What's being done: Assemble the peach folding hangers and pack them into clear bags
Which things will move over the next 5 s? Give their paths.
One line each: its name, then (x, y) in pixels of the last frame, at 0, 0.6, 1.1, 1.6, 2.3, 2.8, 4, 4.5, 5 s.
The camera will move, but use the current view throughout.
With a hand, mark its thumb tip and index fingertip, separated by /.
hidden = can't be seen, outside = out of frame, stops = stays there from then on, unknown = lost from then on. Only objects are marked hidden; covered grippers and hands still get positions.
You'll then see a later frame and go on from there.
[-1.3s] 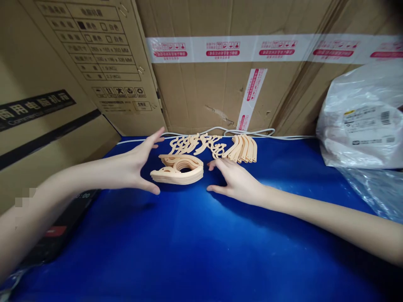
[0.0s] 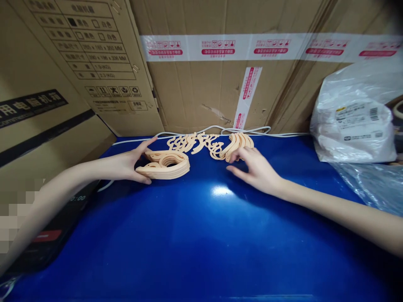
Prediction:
left hand: (155, 177)/(154, 136) (226, 201)/(227, 176) (225, 201)/(225, 179) (225, 202)/(226, 179) (238, 161)/(235, 150) (237, 162)/(235, 149) (238, 161)/(236, 149) (237, 161)/(235, 149) (242, 159)/(236, 150)
right hand: (229, 167)/(232, 164) (241, 138)/(242, 130) (239, 147)/(228, 150) (242, 145)/(235, 146) (247, 149)/(247, 142) (244, 147)/(242, 139) (236, 145)/(243, 143) (242, 144)/(249, 148) (237, 144)/(239, 141)

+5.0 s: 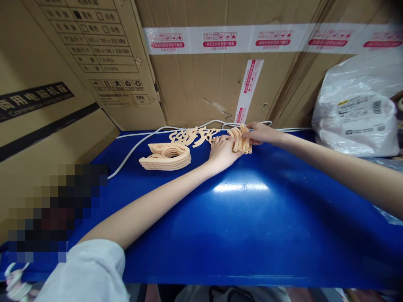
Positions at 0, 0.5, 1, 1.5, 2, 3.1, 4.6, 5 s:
curved peach hanger arm: hidden (253, 132) (253, 137) (256, 137) (230, 183) (231, 184) (231, 194) (231, 195)
curved peach hanger arm: hidden (254, 130) (254, 134) (258, 135) (231, 179) (232, 179) (233, 189) (233, 189)
left hand: (242, 152)/(236, 143) (243, 161)/(242, 147) (223, 182)/(229, 174) (218, 182)/(224, 176) (220, 184)/(221, 179) (210, 184)/(215, 181) (216, 194)/(216, 192) (220, 198)/(217, 189)
right hand: (238, 138)/(239, 135) (245, 134)/(249, 127) (242, 137)/(247, 132) (251, 130)/(256, 124) (235, 185)/(225, 175) (254, 191)/(248, 185) (252, 162)/(246, 161) (222, 144)/(221, 145)

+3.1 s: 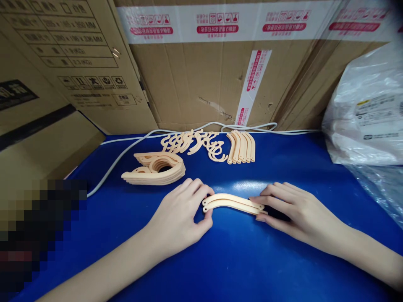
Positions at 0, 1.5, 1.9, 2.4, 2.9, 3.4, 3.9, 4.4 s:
curved peach hanger arm: (232, 205) (233, 220) (233, 220) (232, 221) (234, 225) (235, 228) stops
curved peach hanger arm: (233, 198) (234, 212) (234, 212) (233, 212) (234, 216) (234, 219) stops
peach hanger hook: (215, 156) (215, 156) (215, 156) (214, 157) (241, 190) (242, 199) stops
left hand: (207, 206)/(213, 200) (214, 218)/(214, 215) (219, 224)/(216, 212) (216, 219)/(212, 216) (216, 225)/(212, 223) (216, 230)/(209, 228) stops
right hand: (260, 215)/(252, 204) (258, 180)/(251, 177) (221, 153)/(220, 152) (215, 149)/(217, 151) (256, 199)/(254, 200) (258, 208)/(254, 208) (256, 207)/(254, 207) (257, 200)/(253, 199)

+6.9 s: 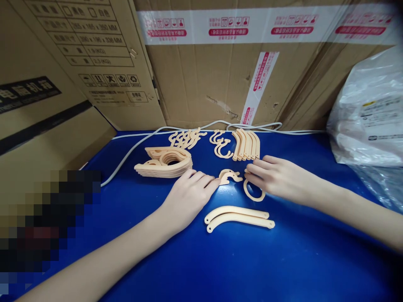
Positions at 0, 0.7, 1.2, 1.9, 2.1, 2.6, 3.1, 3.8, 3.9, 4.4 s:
curved peach hanger arm: (240, 218) (240, 218) (241, 219) (242, 213) (242, 213) (251, 215) (205, 183) (215, 197) (214, 194) (217, 192)
peach hanger hook: (249, 193) (244, 166) (245, 166) (243, 168) (243, 167) (244, 168) (245, 168) (247, 170) (248, 170) (248, 165)
left hand: (212, 184)/(220, 179) (216, 187)/(219, 181) (230, 225)/(228, 208) (231, 214)/(221, 211) (231, 223)/(221, 213) (230, 204)/(226, 201) (214, 170)/(213, 179) (218, 206)/(210, 202) (222, 204)/(216, 194) (215, 197)/(218, 197)
right hand: (253, 176)/(251, 179) (236, 179)/(236, 184) (236, 181)/(237, 182) (236, 178)/(237, 181) (236, 180)/(236, 182) (236, 179)/(238, 182) (236, 180)/(235, 182) (238, 182)/(238, 181) (239, 184)/(240, 181) (241, 175)/(241, 172)

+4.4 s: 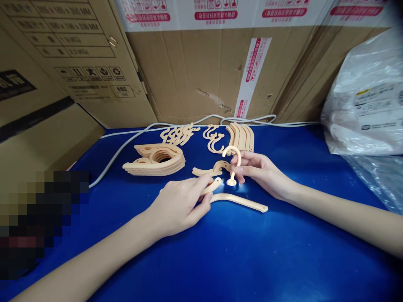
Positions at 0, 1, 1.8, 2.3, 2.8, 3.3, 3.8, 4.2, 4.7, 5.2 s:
curved peach hanger arm: (209, 189) (212, 193) (217, 192) (216, 190) (216, 191) (218, 190) (218, 189) (219, 191) (221, 191) (197, 186)
peach hanger hook: (237, 160) (234, 163) (236, 159) (235, 161) (235, 161) (236, 161) (236, 161) (235, 164) (234, 166) (221, 163)
left hand: (207, 194)/(210, 194) (211, 198)/(214, 196) (215, 196)/(223, 188) (216, 195)/(221, 188) (214, 193)/(218, 187) (214, 193)/(218, 187) (214, 194)/(217, 185) (213, 195)/(218, 187) (211, 195)/(219, 188) (210, 184)/(213, 182)
right hand: (232, 171)/(233, 167) (231, 172)/(224, 155) (234, 169)/(227, 155) (232, 170)/(226, 155) (230, 172)/(227, 157) (231, 173)/(228, 156) (232, 172)/(223, 149) (231, 173)/(221, 151) (230, 176)/(219, 155) (223, 211)/(217, 188)

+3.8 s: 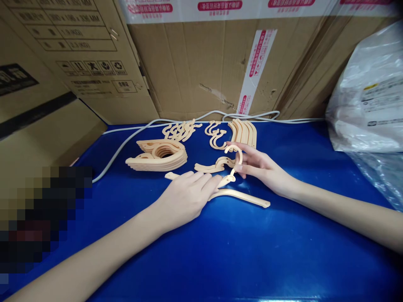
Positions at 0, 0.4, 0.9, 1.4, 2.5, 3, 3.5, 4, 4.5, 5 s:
curved peach hanger arm: (220, 184) (221, 186) (223, 186) (200, 180) (189, 199) (194, 203) (195, 205) (195, 205) (196, 204) (198, 202)
curved peach hanger arm: (238, 195) (238, 195) (238, 195) (231, 193) (234, 195) (232, 190) stops
peach hanger hook: (239, 157) (238, 159) (236, 161) (224, 159) (211, 152) (217, 161) (219, 164) (219, 162) stops
left hand: (217, 188)/(219, 180) (216, 190)/(221, 183) (213, 190)/(221, 183) (212, 179)/(216, 178) (215, 173)/(211, 178) (218, 178)/(227, 177) (220, 182)/(228, 182) (220, 186)/(226, 185) (218, 185)/(226, 182) (220, 182)/(224, 195)
right hand: (234, 168)/(225, 144) (234, 168)/(224, 146) (233, 172)/(221, 150) (226, 206)/(219, 184) (238, 189)/(230, 194) (229, 195)/(226, 191) (227, 193)/(229, 188) (227, 194)/(228, 188) (228, 195)/(228, 190) (228, 195)/(234, 193)

